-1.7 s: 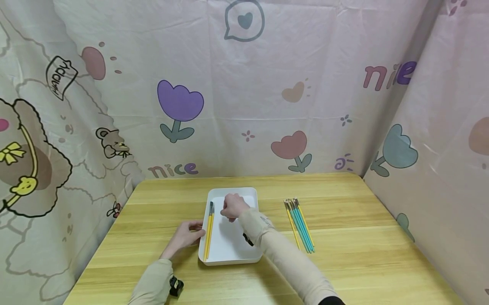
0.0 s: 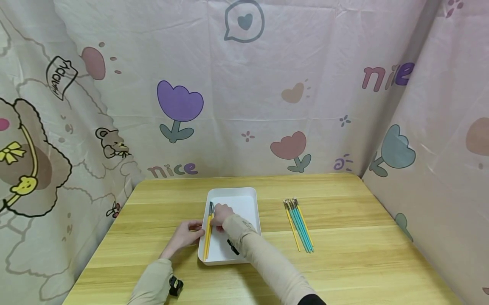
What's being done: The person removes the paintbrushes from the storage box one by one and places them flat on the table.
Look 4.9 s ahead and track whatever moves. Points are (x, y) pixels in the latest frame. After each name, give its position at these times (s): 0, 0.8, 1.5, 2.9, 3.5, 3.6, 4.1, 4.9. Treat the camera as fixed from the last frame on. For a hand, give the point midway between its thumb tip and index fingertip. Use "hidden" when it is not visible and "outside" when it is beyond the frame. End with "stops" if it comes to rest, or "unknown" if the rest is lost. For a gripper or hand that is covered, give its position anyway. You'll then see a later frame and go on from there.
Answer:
thin yellow paintbrush: (210, 231) (214, 231) (220, 228) (224, 212) (232, 205) (235, 203) (247, 201) (278, 209)
right hand: (208, 224) (208, 224) (210, 224) (217, 209) (226, 201) (228, 200) (240, 196) (272, 205)

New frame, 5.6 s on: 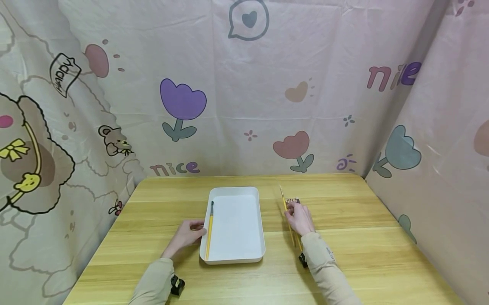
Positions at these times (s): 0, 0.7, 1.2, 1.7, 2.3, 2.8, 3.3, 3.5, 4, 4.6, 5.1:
right hand: (282, 213) (286, 221) (285, 222) (285, 224) (286, 225) (286, 225) (284, 223) (276, 215) (258, 209) (238, 211) (224, 213)

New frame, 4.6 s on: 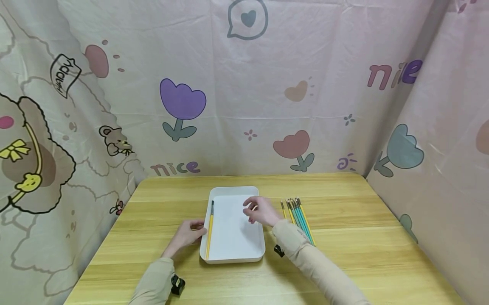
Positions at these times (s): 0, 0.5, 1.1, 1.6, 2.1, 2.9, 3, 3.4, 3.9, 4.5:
thick yellow paintbrush with dark bristles: (210, 229) (210, 229) (210, 229) (210, 229) (210, 229) (211, 230) (212, 230) (213, 229) (215, 226) (218, 222)
right hand: (238, 211) (224, 212) (209, 221) (207, 225) (207, 225) (206, 225) (206, 225) (206, 225) (208, 222) (212, 218)

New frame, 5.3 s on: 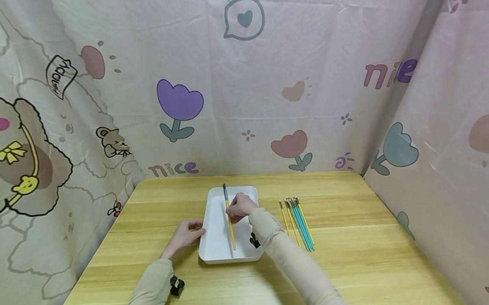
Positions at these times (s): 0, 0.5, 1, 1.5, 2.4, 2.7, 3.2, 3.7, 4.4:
thick yellow paintbrush with dark bristles: (229, 216) (246, 210) (269, 209) (279, 214) (282, 224) stops
right hand: (222, 215) (240, 210) (263, 207) (274, 214) (276, 224) stops

